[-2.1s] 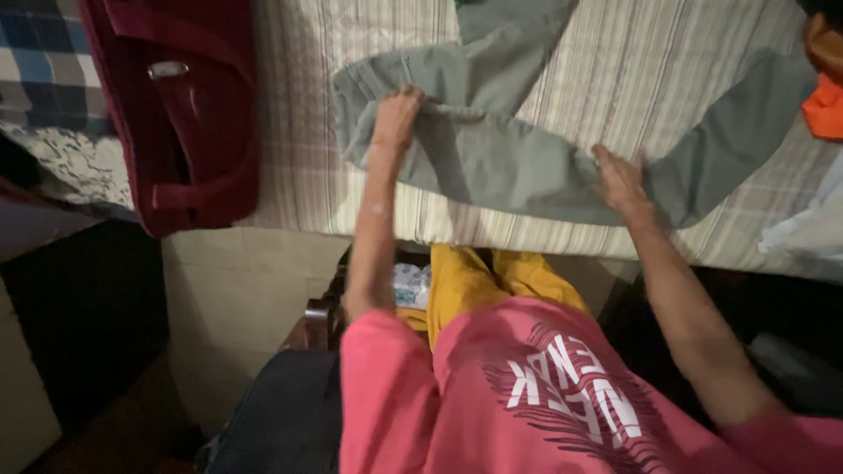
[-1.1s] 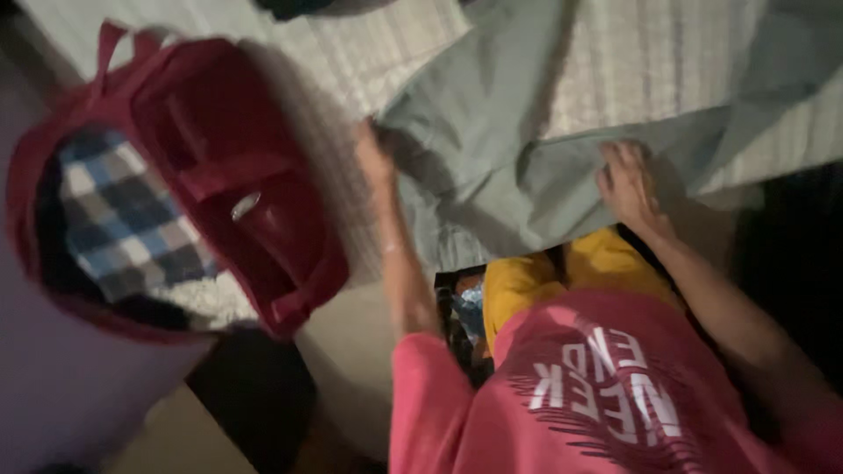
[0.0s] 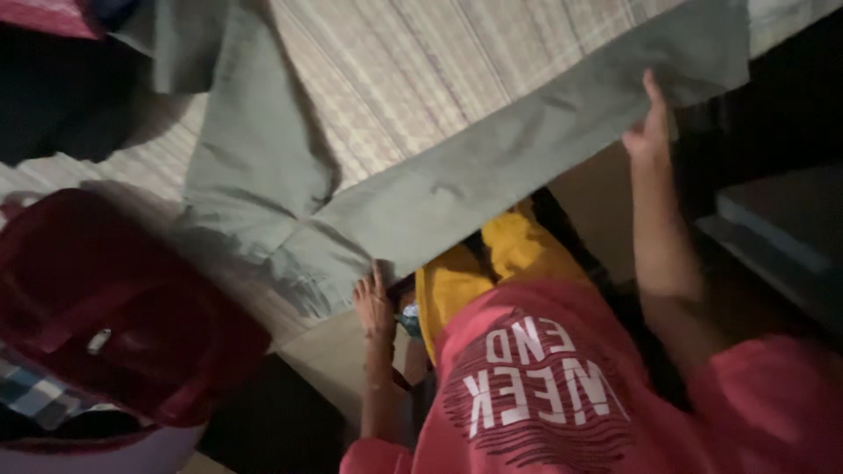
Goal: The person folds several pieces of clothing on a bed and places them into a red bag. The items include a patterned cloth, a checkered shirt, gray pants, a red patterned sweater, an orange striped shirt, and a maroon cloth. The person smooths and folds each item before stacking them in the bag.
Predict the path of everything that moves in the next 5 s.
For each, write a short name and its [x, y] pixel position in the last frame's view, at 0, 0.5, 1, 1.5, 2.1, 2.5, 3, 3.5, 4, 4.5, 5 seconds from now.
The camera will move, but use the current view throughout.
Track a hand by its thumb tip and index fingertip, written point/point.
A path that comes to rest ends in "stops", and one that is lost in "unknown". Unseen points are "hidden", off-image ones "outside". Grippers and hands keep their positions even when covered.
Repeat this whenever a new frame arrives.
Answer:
gray-green pants: [382, 204] [400, 220] [345, 203] [319, 224] [401, 198] [430, 202] [450, 204] [510, 186] [526, 181] [508, 205] [428, 227]
left hand: [384, 290]/[371, 262] [411, 300]/[381, 275] [212, 216]/[177, 186] [188, 262]/[175, 242] [306, 321]/[290, 316] [299, 300]/[284, 299] [406, 291]/[377, 275] [448, 287]/[448, 272] [470, 279]/[465, 259] [573, 202]/[561, 181] [482, 197]/[476, 190]
right hand: [651, 80]/[639, 70] [699, 58]/[738, 51] [341, 80]/[312, 49] [331, 62]/[316, 42] [448, 234]/[450, 221] [418, 146]/[425, 106] [555, 137]/[538, 131] [694, 125]/[686, 105] [750, 92]/[787, 68] [702, 114]/[731, 102] [554, 171]/[577, 131]

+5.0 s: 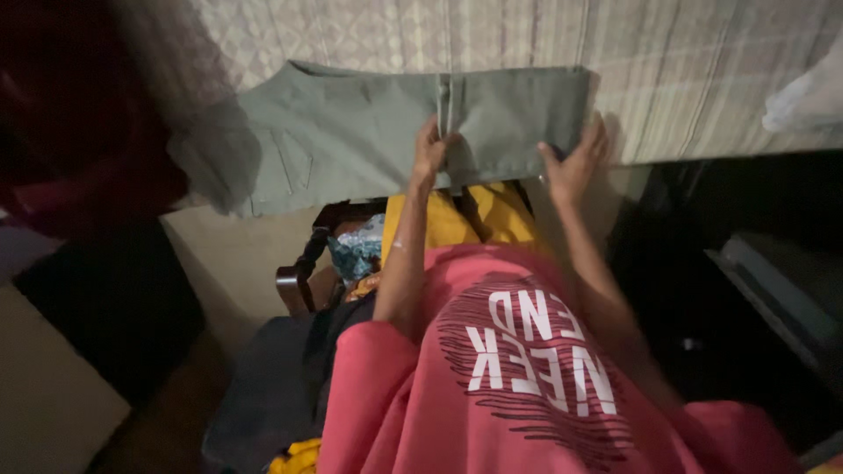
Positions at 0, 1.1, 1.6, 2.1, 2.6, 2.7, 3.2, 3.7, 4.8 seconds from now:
gray-green pants: [389, 134] [299, 114] [233, 126] [27, 147] outside outside outside outside outside
left hand: [457, 138]/[455, 129] [234, 138]/[204, 124] [209, 157]/[214, 137] [49, 195]/[38, 152] outside outside outside outside outside
right hand: [543, 147]/[587, 119] [409, 131]/[422, 104] [214, 178]/[214, 139] outside outside outside outside outside outside

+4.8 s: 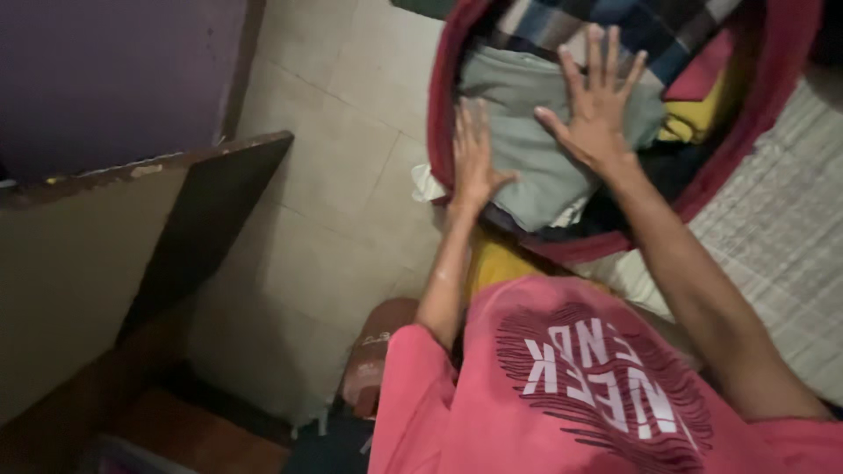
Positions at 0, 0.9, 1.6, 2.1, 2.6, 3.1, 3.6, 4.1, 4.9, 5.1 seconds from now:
gray-green pants: [533, 138] [486, 128] [532, 78] stops
left hand: [520, 181]/[477, 102] [483, 55]/[483, 42] [522, 6]/outside [508, 11]/outside [815, 117]/outside [699, 154]/[720, 112] outside outside outside outside
right hand: [535, 108]/[564, 44] [499, 81]/[506, 54] [510, 28]/outside [512, 26]/outside outside outside outside outside outside outside

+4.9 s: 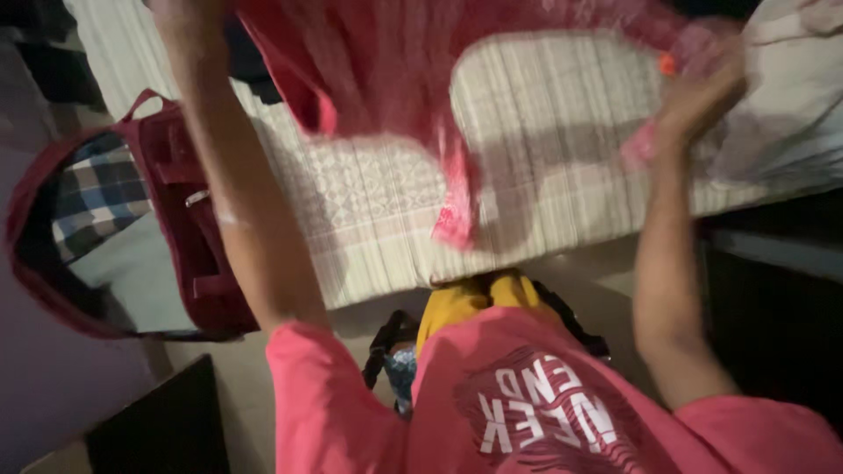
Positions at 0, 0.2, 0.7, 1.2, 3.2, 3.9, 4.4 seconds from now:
red snowflake-patterned leggings: [421, 66] [484, 25] [451, 230] [485, 257] [454, 245] [489, 262] [501, 262]
left hand: outside [143, 26]/[162, 13] [367, 314]/[367, 297] [383, 313]/[372, 282] [338, 319]/[335, 313] [350, 342]/[350, 332] [368, 320]/[369, 305]
right hand: [710, 52]/[719, 45] [768, 58]/[750, 38] [644, 222]/[633, 212] [673, 250]/[664, 244] [606, 219]/[621, 205] [659, 235]/[672, 238] [672, 277]/[669, 260]

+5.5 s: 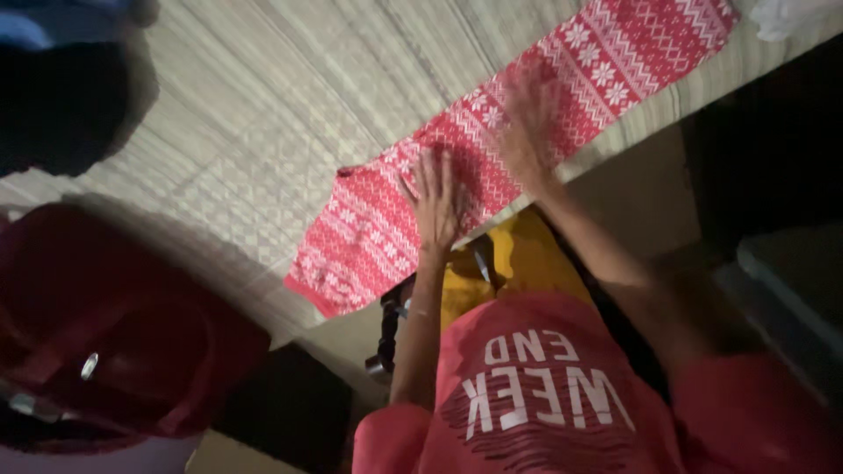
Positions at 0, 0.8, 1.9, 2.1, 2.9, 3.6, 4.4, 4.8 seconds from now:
red snowflake-patterned leggings: [487, 145] [442, 173] [417, 179] [407, 183] [245, 294] [26, 293] [135, 244] outside
left hand: [465, 183]/[444, 154] [451, 168]/[460, 147] [418, 184]/[393, 171] [370, 231]/[333, 237] [252, 323]/[246, 295] [54, 303]/[25, 292] [92, 223]/[72, 211] outside
right hand: [494, 118]/[519, 68] [530, 172]/[536, 142] [479, 177]/[490, 134] [484, 161]/[479, 126] [296, 330]/[252, 301] [47, 297]/[24, 306] [69, 305]/[4, 314] [143, 284]/[82, 273]

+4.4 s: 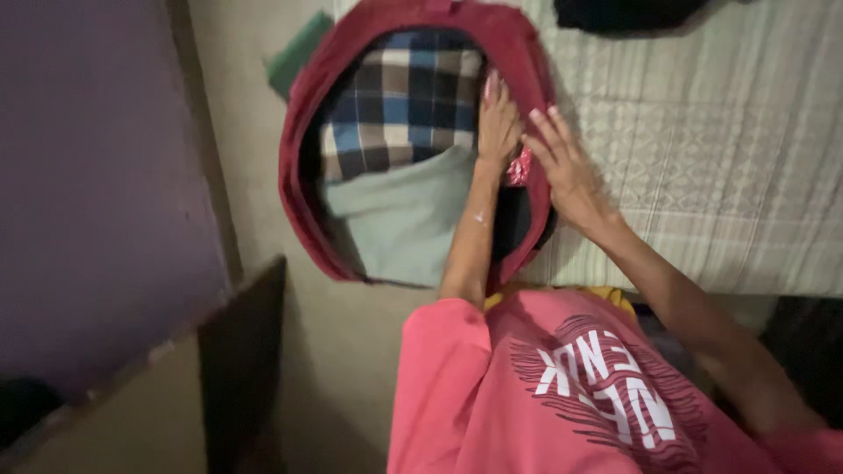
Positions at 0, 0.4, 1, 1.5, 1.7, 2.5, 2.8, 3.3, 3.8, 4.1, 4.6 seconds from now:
red snowflake-patterned leggings: [516, 161] [539, 129] hidden hidden hidden hidden hidden hidden hidden hidden hidden
orange striped garment: hidden hidden outside outside outside outside [802, 166] [772, 157] outside outside outside
left hand: [519, 121]/[510, 101] [480, 128]/[478, 108] [745, 126]/[767, 87] [726, 141]/[725, 93] [761, 118]/[740, 83] [660, 334]/[656, 322] [575, 214]/[565, 184] [675, 155]/[687, 125] [791, 250]/[823, 204] outside outside
right hand: [558, 172]/[524, 137] [595, 201]/[591, 157] outside outside outside outside [701, 258]/[689, 254] [796, 227]/[770, 222] outside outside outside

